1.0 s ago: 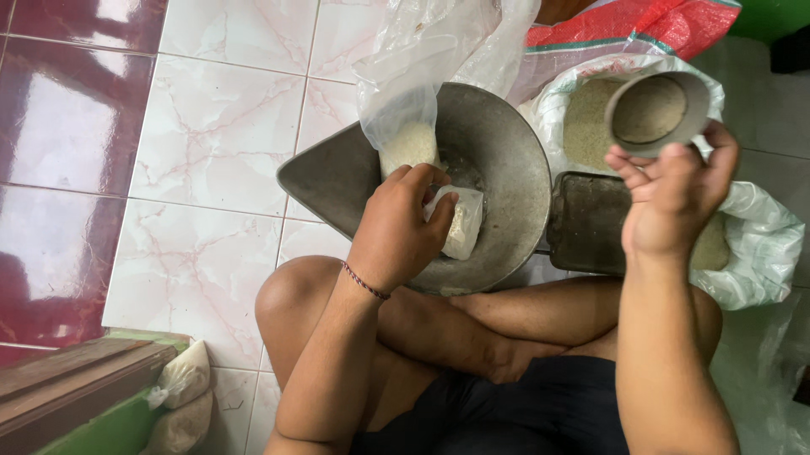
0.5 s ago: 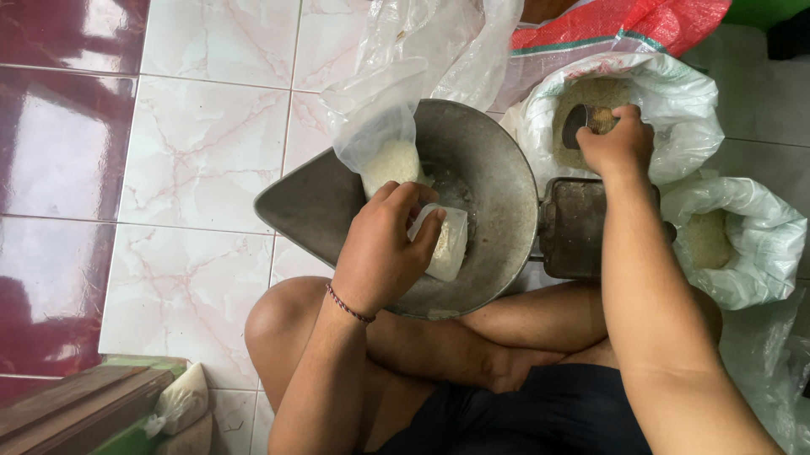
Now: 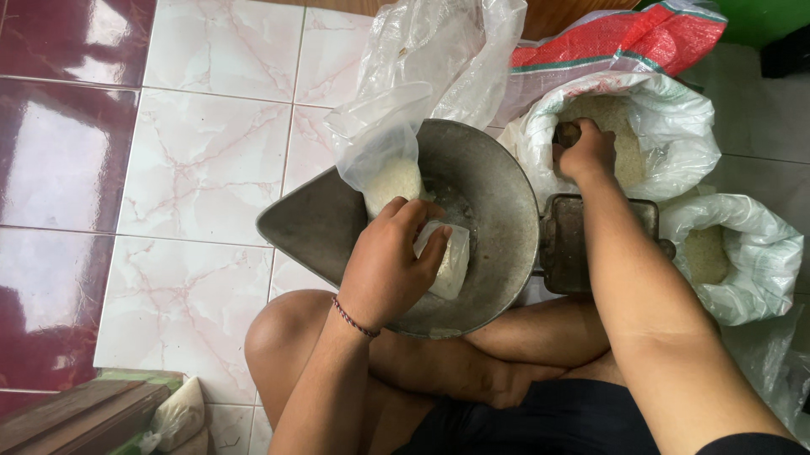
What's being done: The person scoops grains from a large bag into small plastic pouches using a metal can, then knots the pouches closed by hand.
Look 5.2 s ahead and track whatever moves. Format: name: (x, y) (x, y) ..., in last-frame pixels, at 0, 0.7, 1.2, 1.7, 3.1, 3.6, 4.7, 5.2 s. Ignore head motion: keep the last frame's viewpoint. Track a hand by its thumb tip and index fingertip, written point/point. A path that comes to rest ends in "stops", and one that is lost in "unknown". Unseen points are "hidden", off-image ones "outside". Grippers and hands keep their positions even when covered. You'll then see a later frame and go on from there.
rusty metal can: (568, 134) (607, 143) (501, 213) (466, 235) (596, 136) (596, 164) (593, 169) (607, 145)
small clear plastic pouch of grains: (447, 259) (443, 257) (440, 259) (435, 281) (439, 260) (440, 261) (430, 266) (433, 260)
left hand: (443, 231)/(438, 215) (438, 240)/(414, 221) (412, 251)/(412, 221) (409, 258)/(418, 222) (426, 229)/(426, 224) (437, 238)/(427, 231) (411, 232)/(387, 241) (433, 238)/(402, 232)
right hand: (556, 144)/(579, 126) (621, 164)/(652, 144) (488, 277)/(544, 220) (461, 285)/(502, 264) (590, 134)/(628, 123) (611, 186)/(642, 165) (563, 206)/(640, 166) (592, 147)/(635, 122)

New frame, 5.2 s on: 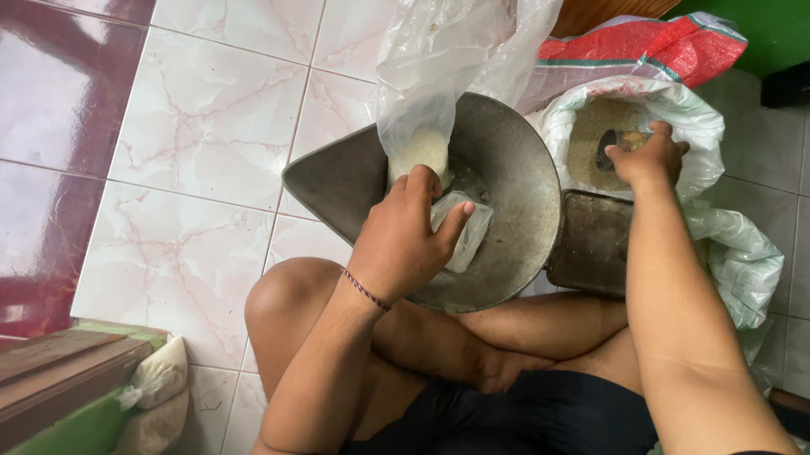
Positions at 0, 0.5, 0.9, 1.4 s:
rusty metal can: (623, 148) (590, 130) (630, 133) (592, 171)
left hand: (467, 209)/(434, 200) (468, 202)/(442, 196) (465, 202)/(438, 203) (456, 196)/(438, 200)
right hand: (609, 148)/(652, 129) (579, 137)/(605, 117) (630, 133)/(660, 131) (603, 201)/(646, 160)

